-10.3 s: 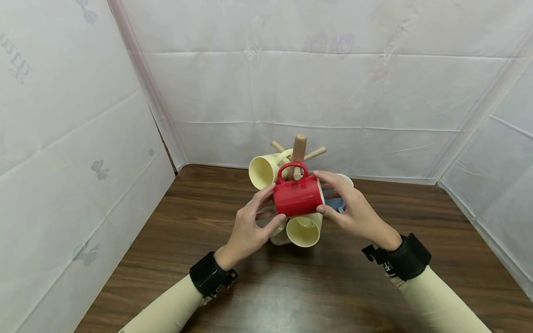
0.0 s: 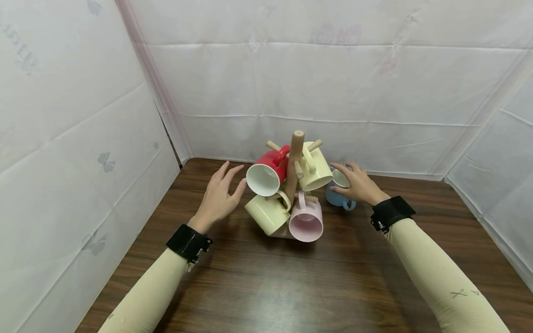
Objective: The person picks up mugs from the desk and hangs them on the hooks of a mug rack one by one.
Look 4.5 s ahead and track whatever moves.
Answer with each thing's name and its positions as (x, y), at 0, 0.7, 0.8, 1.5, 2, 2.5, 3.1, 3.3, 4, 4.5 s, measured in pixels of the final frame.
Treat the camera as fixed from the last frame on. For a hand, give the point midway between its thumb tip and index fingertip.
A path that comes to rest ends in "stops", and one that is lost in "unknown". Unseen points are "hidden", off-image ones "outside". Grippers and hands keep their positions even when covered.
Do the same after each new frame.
light blue mug: (339, 191) (339, 191) (339, 191) (340, 191) (341, 191) (347, 192) (353, 186) (358, 183) (371, 177) (357, 187)
left hand: (237, 175) (234, 182) (233, 182) (234, 184) (236, 183) (236, 182) (238, 184) (242, 187) (248, 193) (258, 201)
right hand: (326, 177) (326, 180) (326, 180) (327, 181) (328, 183) (338, 185) (349, 183) (356, 182) (381, 180) (368, 191)

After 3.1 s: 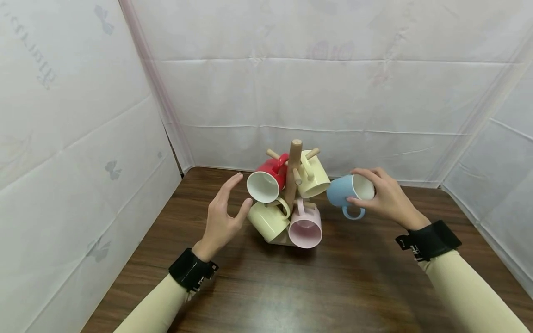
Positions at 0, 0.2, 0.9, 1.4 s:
light blue mug: (350, 191) (355, 189) (365, 182) (352, 192)
left hand: (239, 189) (243, 192) (249, 198) (259, 205)
right hand: (346, 188) (352, 187) (375, 185) (362, 195)

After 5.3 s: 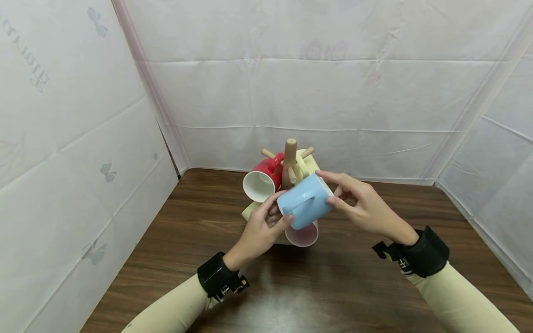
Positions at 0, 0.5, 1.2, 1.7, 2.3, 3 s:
light blue mug: (306, 202) (304, 198) (303, 199) (301, 198) (298, 196) (296, 196)
left hand: (284, 205) (280, 200) (281, 202) (280, 201) (276, 196) (272, 199)
right hand: (318, 190) (315, 189) (316, 187) (313, 183) (309, 183) (306, 185)

